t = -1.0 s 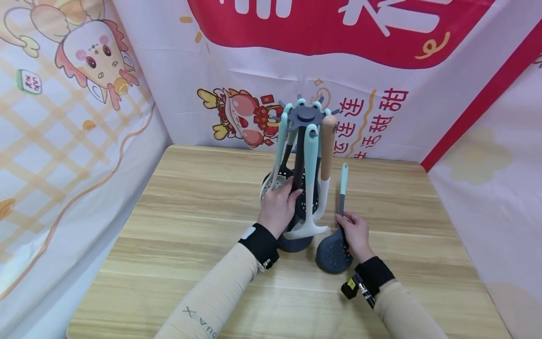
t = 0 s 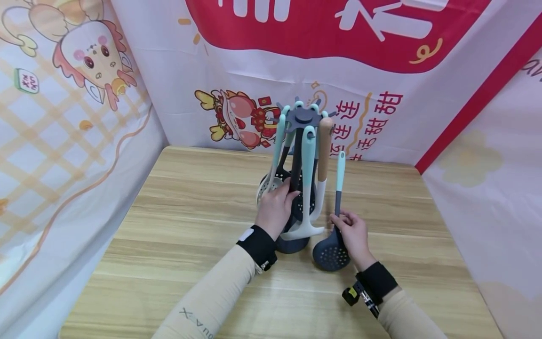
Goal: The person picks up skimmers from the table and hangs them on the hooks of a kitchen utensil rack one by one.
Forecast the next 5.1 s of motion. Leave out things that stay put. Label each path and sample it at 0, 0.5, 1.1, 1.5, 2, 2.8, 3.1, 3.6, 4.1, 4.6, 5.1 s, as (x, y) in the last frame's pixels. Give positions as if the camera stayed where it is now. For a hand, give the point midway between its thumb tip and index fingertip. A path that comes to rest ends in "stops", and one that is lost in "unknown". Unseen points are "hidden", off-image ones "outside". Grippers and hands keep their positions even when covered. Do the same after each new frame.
dark gray skimmer with mint handle: (337, 211) (338, 209) (338, 206) (338, 206) (340, 205) (347, 201) (351, 198) (344, 195) (327, 196) (318, 199) (316, 202)
gray utensil rack with hanging utensils: (296, 169) (296, 170) (296, 168) (296, 168) (296, 168) (301, 168) (302, 168) (302, 168) (305, 168) stops
left hand: (292, 184) (292, 184) (291, 181) (290, 177) (293, 179) (297, 179) (299, 179) stops
right hand: (329, 212) (330, 214) (331, 213) (330, 213) (333, 214) (338, 212) (340, 211) (331, 213) (315, 216) (310, 221) (308, 225)

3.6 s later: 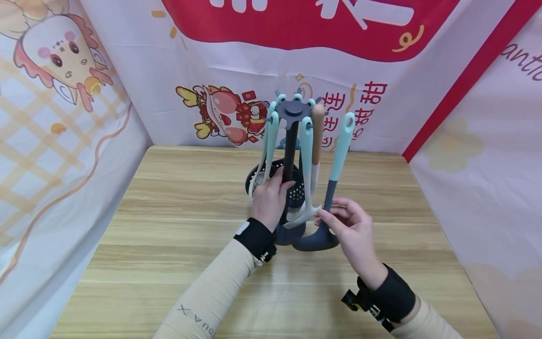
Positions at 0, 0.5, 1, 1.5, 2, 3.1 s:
dark gray skimmer with mint handle: (331, 188) (314, 191) (305, 194) (304, 197) (303, 197) hidden
right hand: (319, 207) (303, 212) (298, 217) (296, 220) (295, 220) unknown

